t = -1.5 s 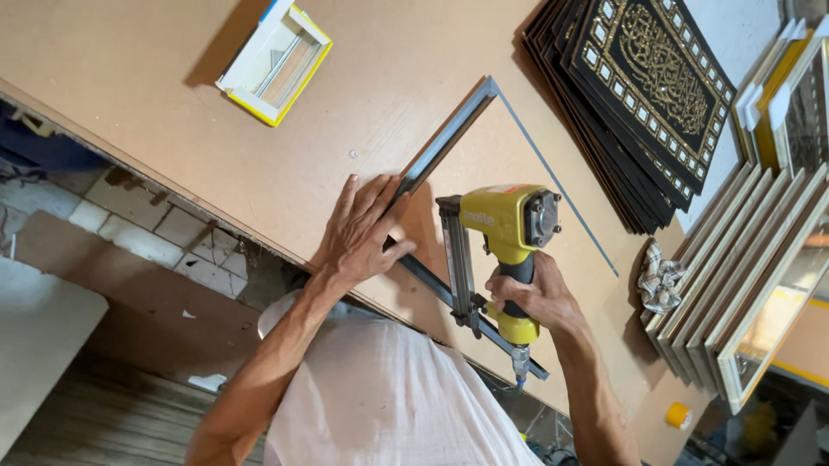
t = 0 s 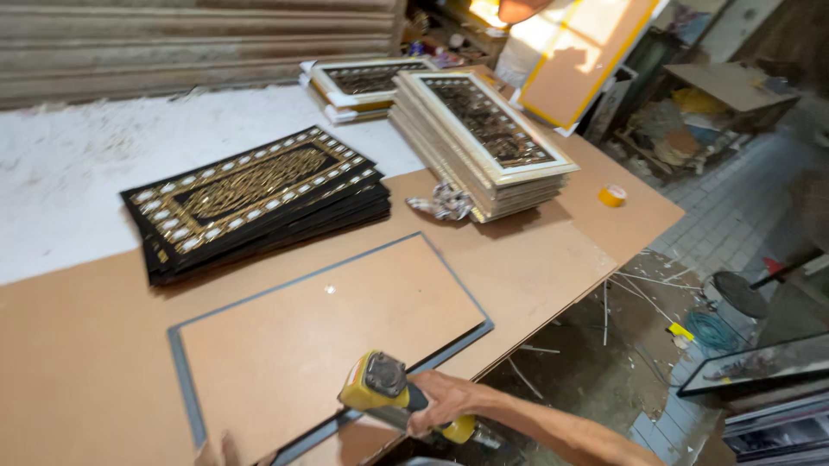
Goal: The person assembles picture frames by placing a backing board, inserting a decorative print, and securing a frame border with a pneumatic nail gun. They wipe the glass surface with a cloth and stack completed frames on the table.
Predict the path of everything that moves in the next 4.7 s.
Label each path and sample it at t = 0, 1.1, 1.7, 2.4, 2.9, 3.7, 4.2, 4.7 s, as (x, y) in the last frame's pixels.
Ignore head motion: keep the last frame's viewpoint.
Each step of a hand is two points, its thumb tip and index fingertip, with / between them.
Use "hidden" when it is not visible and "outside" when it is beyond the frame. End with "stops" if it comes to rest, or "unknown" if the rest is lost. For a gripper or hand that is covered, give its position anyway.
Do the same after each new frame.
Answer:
yellow pneumatic nail gun: (399, 404) (346, 415) (363, 410) (449, 378) (447, 378) (452, 380) (514, 346) (519, 346)
left hand: (276, 449)/(234, 423) (272, 462)/(275, 421) (269, 458)/(275, 418) (374, 405)/(366, 373) (377, 406)/(368, 375) (374, 406)/(368, 375) (417, 383)/(413, 353) (441, 370)/(443, 342)
right hand: (414, 430)/(397, 409) (383, 445)/(388, 438) (402, 433)/(399, 427) (474, 414)/(472, 406) (469, 418)/(469, 405) (477, 418)/(477, 412) (532, 379)/(521, 362) (536, 379)/(531, 372)

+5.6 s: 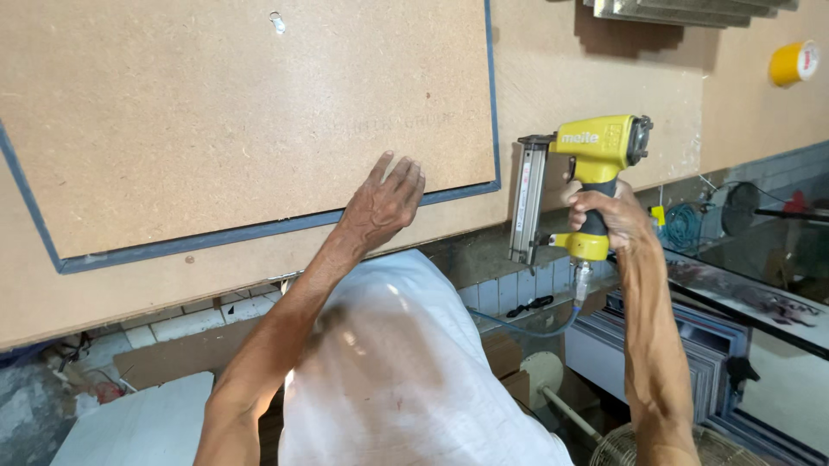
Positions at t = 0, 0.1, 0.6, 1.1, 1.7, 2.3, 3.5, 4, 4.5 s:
yellow pneumatic nail gun: (588, 179) (591, 158) (589, 119) stops
cream-gold calligraphy picture frame with backing board: (266, 104) (266, 104) (278, 102) (331, 187) (502, 50) outside hidden hidden outside
left hand: (407, 197)/(419, 174) (403, 196)/(411, 175) (62, 115)/outside outside outside outside unknown
right hand: (577, 205)/(577, 189) (581, 179)/(581, 166) (472, 81)/(488, 73) (683, 140)/(666, 123) (608, 216)/(601, 209) outside outside unknown

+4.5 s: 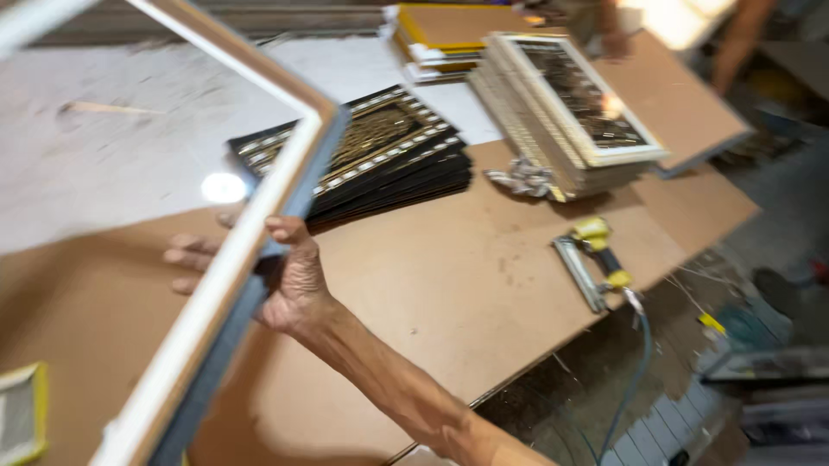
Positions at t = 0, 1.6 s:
empty grey-backed frame with glass: (123, 201) (438, 287)
left hand: (109, 272)/(84, 267) (400, 244)/(393, 230)
right hand: (268, 235)/(238, 224) (480, 331)/(467, 327)

